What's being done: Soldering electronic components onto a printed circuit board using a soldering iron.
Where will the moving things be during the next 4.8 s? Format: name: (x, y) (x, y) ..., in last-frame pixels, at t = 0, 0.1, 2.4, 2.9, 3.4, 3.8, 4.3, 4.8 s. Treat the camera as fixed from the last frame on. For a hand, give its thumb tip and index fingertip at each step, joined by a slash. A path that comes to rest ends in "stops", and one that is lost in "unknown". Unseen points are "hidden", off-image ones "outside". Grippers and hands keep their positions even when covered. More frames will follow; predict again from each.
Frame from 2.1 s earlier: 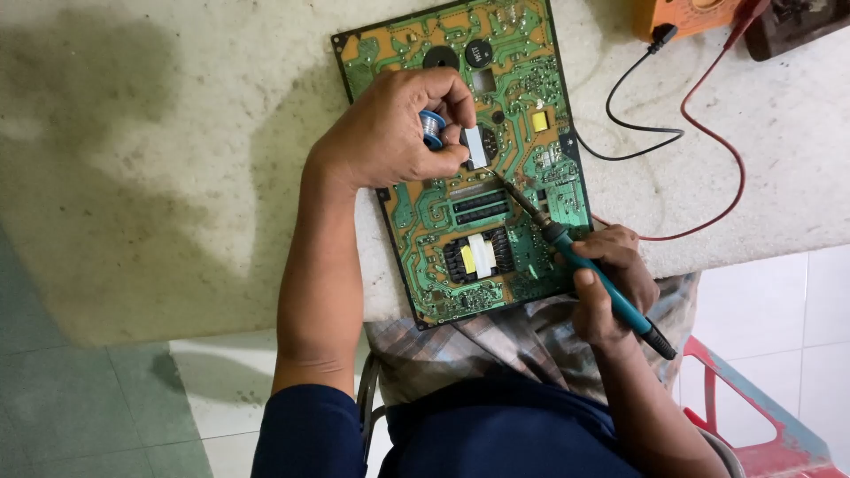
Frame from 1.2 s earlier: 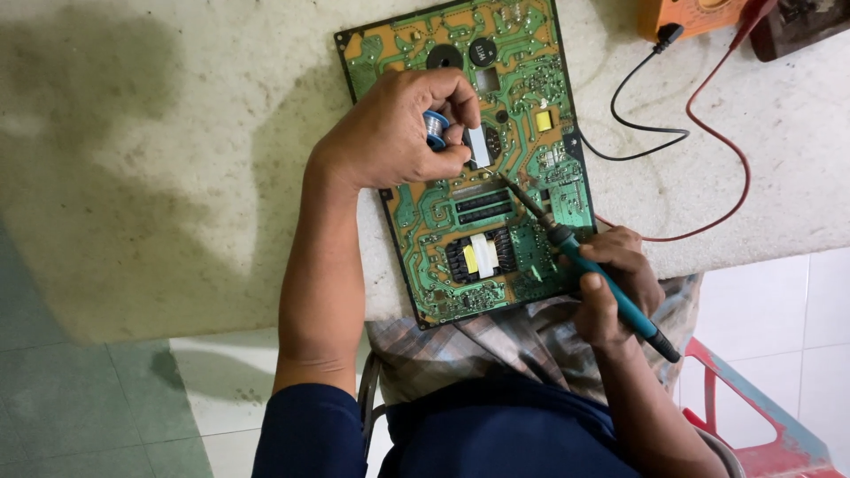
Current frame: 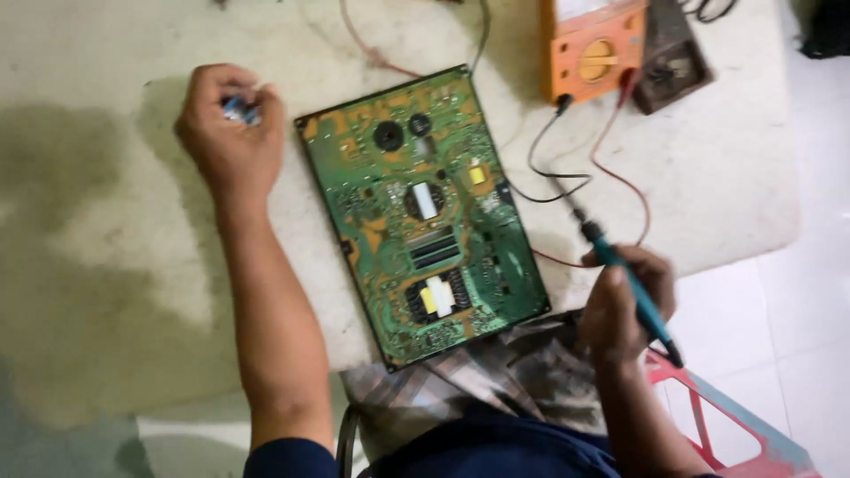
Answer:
blue solder wire spool: (239, 110) (258, 104) (273, 123) (284, 119) (285, 119) (279, 114) hidden hidden
teal soldering iron: (624, 279) (705, 225) hidden hidden hidden hidden hidden hidden
left hand: (257, 89)/(253, 84) (272, 82)/(263, 82) (320, 93)/(305, 98) (323, 95)/(309, 98) (324, 92)/(312, 94) (321, 92)/(312, 93) (342, 99)/(315, 102) (378, 116)/(351, 118)
right hand: (616, 272)/(621, 257) (693, 214)/(702, 206) unknown

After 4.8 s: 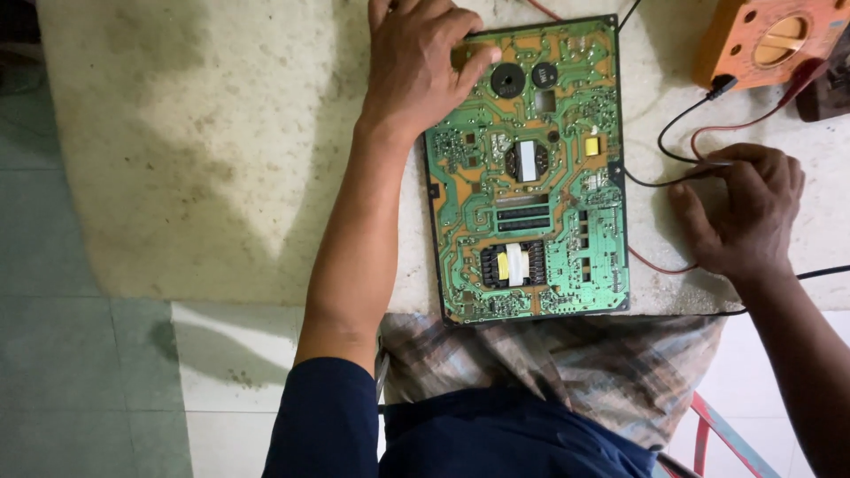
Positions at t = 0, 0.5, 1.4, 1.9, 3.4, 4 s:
green printed circuit board: (525, 174) (528, 174) (511, 162) (476, 99) (531, 137) (531, 137)
left hand: (503, 47)/(471, 44) (492, 34)/outside (456, 16)/(396, 46) (329, 7)/(312, 66) outside (532, 88)/(506, 102)
right hand: (678, 188)/(701, 177) (672, 288)/(691, 288) (681, 294)/(719, 263) (704, 195)/(730, 155) (701, 180)/(708, 145) (708, 180)/(712, 152)

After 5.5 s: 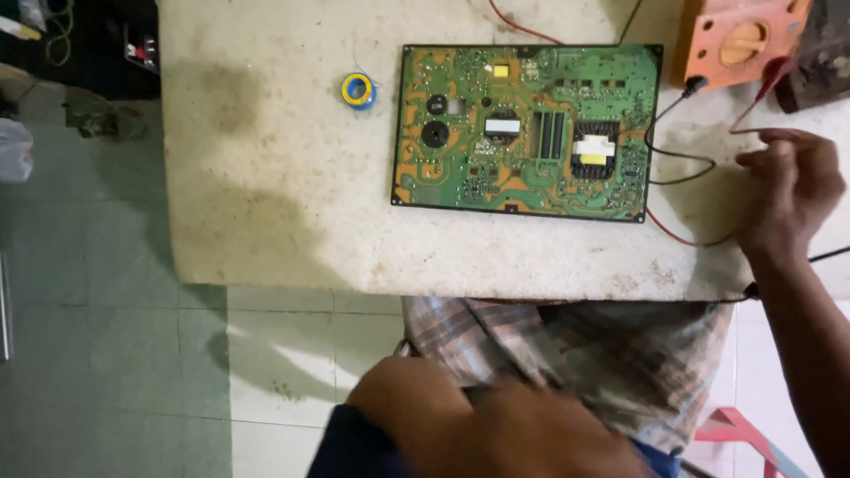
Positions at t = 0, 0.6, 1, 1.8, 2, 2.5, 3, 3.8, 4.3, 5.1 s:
blue solder wire spool: (357, 90) (363, 94) (395, 158) (425, 162) (441, 186) (448, 208) (447, 212) (457, 209) stops
teal soldering iron: hidden hidden (727, 225) (621, 211) (615, 216) stops

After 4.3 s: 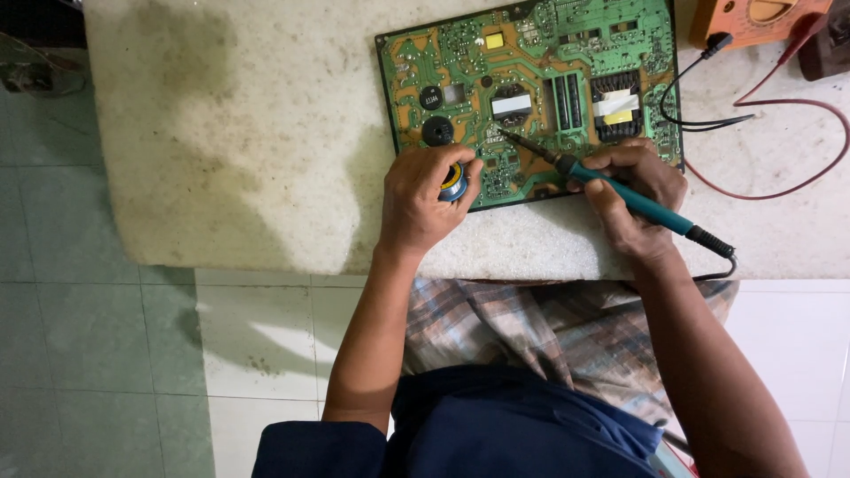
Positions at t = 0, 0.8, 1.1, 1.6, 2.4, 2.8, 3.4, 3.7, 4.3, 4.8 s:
blue solder wire spool: (452, 182) (451, 186) (452, 184) (454, 186) (457, 188) (459, 186) (457, 186) (458, 183) (460, 182) (473, 188)
teal soldering iron: (618, 194) (620, 196) (620, 195) (631, 196) (635, 194) (635, 195) (632, 195) (625, 195) (635, 196) (632, 197)
left hand: (478, 160)/(474, 154) (476, 163)/(475, 160) (477, 162)/(475, 159) (477, 164)/(477, 158) (483, 168)/(474, 168) (486, 170)/(478, 165) (480, 164)/(477, 166) (481, 164)/(478, 162) (484, 160)/(481, 155) (494, 164)/(492, 158)
right hand: (588, 179)/(589, 161) (590, 183)/(591, 168) (590, 184)/(590, 166) (600, 183)/(599, 166) (617, 179)/(614, 170) (614, 179)/(613, 170) (611, 178)/(611, 170) (602, 180)/(601, 169) (616, 180)/(613, 166) (610, 180)/(607, 167)

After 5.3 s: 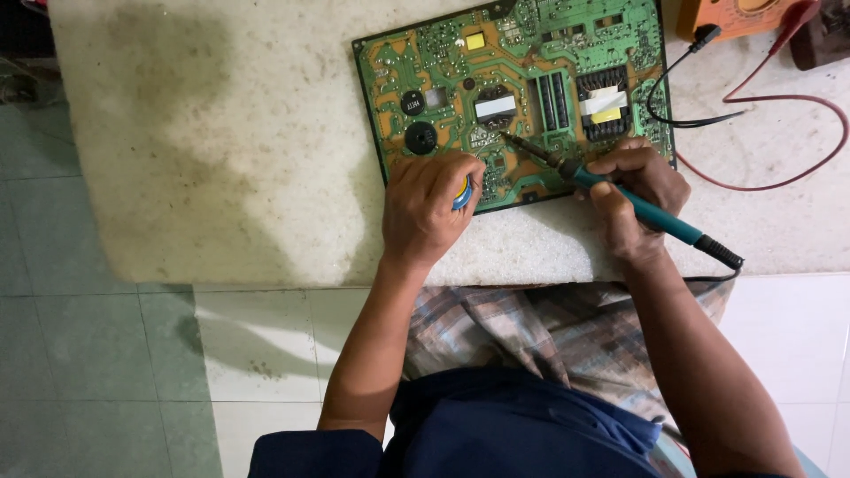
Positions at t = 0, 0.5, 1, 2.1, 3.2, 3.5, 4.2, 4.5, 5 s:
blue solder wire spool: (461, 193) (464, 195) (466, 192) (466, 193) (475, 183) (476, 183) (479, 194) stops
teal soldering iron: (622, 198) (629, 198) (628, 198) (640, 199) (640, 196) (639, 195) (659, 202) stops
left hand: (483, 171)/(479, 161) (485, 171)/(483, 164) (482, 169)/(484, 169) (485, 170)/(480, 173) (495, 157)/(492, 154) (496, 158)/(493, 155) (493, 167)/(492, 172) stops
right hand: (593, 184)/(594, 168) (611, 183)/(608, 167) (607, 178)/(608, 166) (624, 186)/(619, 173) (626, 179)/(623, 167) (623, 179)/(619, 167) (649, 192)/(642, 183) (645, 187)/(634, 178) (644, 187)/(634, 178)

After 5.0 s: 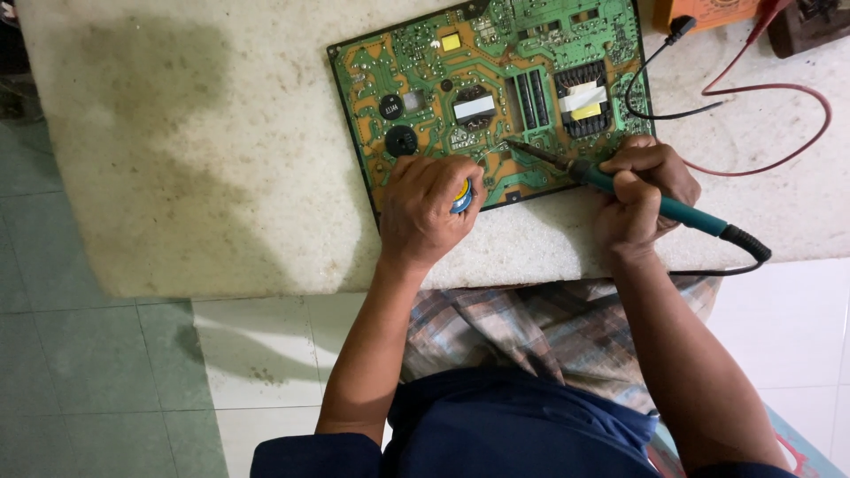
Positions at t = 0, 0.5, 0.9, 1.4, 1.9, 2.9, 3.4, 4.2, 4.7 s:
blue solder wire spool: (461, 197) (459, 188) (461, 188) (461, 188) (461, 186) (463, 172) (464, 170) (468, 168) (467, 210)
teal soldering iron: (636, 195) (637, 192) (635, 192) (634, 191) (633, 192) (623, 182) (621, 180) (619, 180) (633, 225)
left hand: (476, 169)/(473, 174) (477, 166)/(472, 167) (473, 165)/(471, 169) (471, 164)/(472, 168) (477, 164)/(477, 158) (476, 152)/(477, 147) (477, 147)/(479, 143) (480, 145)/(480, 143) (478, 180)/(480, 191)
right hand: (625, 183)/(615, 174) (628, 179)/(618, 170) (627, 173)/(616, 168) (623, 176)/(614, 170) (619, 176)/(612, 172) (617, 163)/(605, 155) (615, 159)/(602, 151) (612, 155)/(601, 150) (629, 206)/(619, 193)

